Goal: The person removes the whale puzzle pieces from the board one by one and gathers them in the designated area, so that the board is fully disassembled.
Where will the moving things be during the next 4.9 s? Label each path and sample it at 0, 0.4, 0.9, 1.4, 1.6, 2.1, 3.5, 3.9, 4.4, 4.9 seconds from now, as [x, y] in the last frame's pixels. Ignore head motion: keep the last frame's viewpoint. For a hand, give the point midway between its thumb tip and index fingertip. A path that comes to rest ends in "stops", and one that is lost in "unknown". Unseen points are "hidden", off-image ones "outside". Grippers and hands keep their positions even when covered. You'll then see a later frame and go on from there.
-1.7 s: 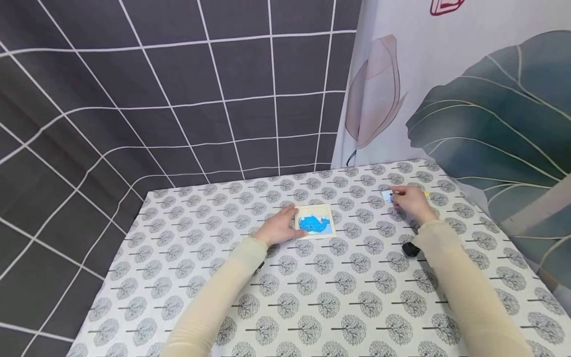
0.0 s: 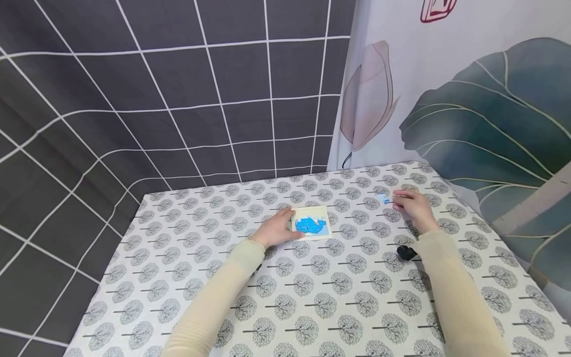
right hand: [399, 194] [391, 192] [358, 198] [343, 206] [339, 210] [330, 218] [326, 222] stops

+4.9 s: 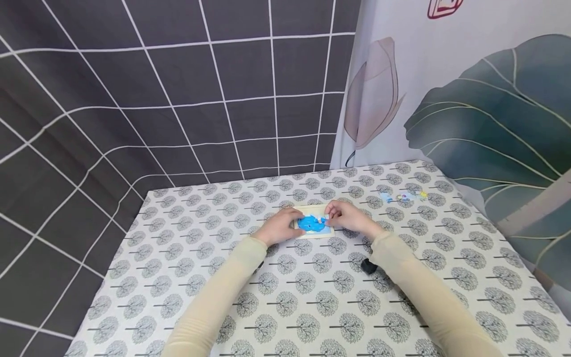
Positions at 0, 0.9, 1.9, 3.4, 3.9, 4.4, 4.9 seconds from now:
light blue whale tail puzzle piece: [325, 219] [325, 214] [385, 203] [427, 202] stops
right hand: [330, 221] [333, 215] [394, 198] [440, 200] stops

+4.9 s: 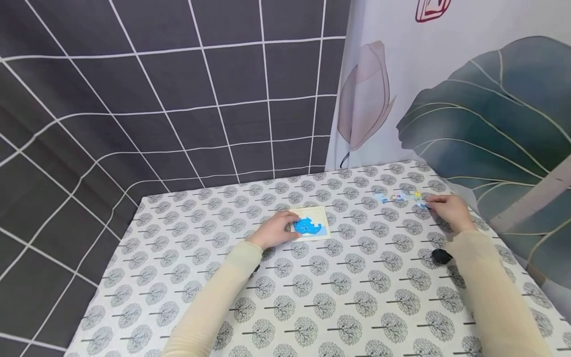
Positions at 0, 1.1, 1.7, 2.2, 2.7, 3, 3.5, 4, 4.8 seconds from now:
right hand: [434, 202] [395, 193] [354, 200] [329, 210] [317, 219] [314, 222] stops

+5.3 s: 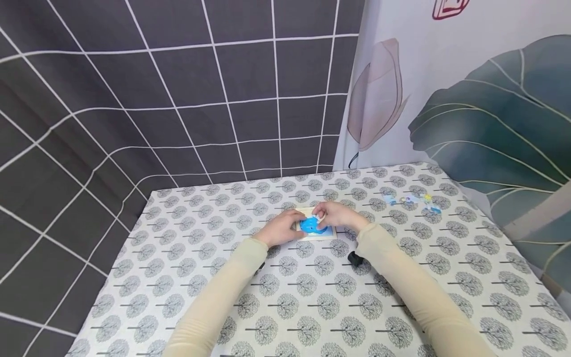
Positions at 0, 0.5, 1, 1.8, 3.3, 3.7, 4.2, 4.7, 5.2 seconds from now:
bright blue whale body puzzle piece: [315, 222] [314, 220] [314, 220] [315, 219] [391, 209] [406, 210] [413, 209] stops
right hand: [319, 222] [320, 222] [319, 222] [321, 215] [396, 203] [414, 204] [422, 204] stops

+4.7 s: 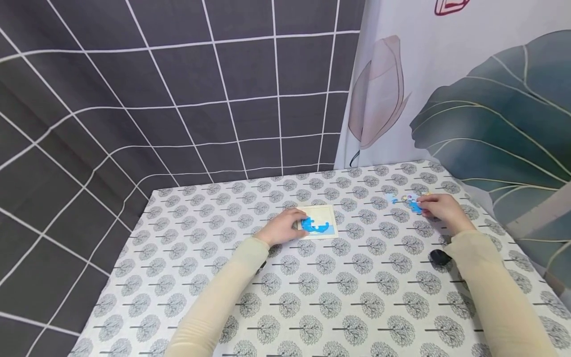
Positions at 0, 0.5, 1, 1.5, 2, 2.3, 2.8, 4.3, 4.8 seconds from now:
right hand: [424, 203] [425, 204] [426, 206] [427, 206] [426, 206] [426, 205] [424, 198] [337, 199] [320, 211]

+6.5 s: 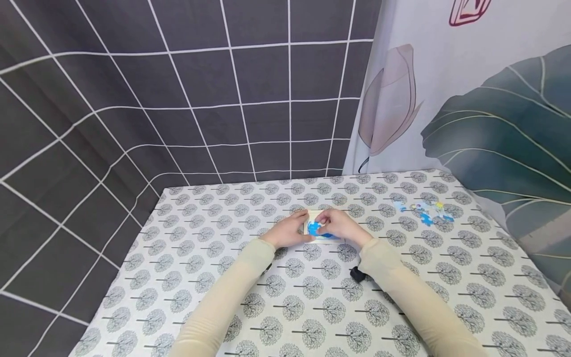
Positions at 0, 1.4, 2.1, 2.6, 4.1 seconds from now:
blue whale head puzzle piece: [314, 228] [318, 222] [344, 213] [368, 210] [407, 217]
right hand: [320, 228] [324, 224] [350, 215] [375, 211] [413, 218]

